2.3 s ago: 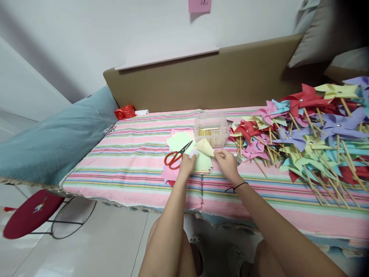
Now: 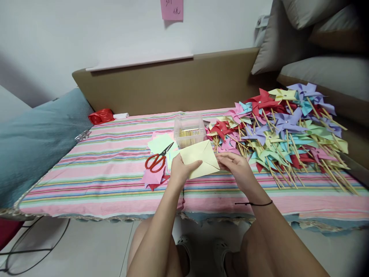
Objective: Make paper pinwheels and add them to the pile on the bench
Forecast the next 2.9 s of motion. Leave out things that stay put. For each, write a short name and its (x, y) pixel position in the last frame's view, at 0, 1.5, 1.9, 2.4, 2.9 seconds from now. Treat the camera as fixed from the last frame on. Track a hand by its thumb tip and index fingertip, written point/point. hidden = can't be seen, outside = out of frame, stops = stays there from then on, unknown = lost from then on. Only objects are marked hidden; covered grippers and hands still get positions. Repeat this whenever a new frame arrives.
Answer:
yellow paper square: (200, 159) (202, 163) (202, 164) (201, 162) (202, 171)
left hand: (204, 162)/(196, 151) (207, 164)/(201, 154) (203, 161)/(196, 153) (204, 160)/(197, 154) (196, 155)/(197, 157)
right hand: (218, 157)/(216, 156) (208, 161)/(212, 161) (209, 159)/(215, 148) (206, 160)/(218, 145) (204, 168)/(212, 148)

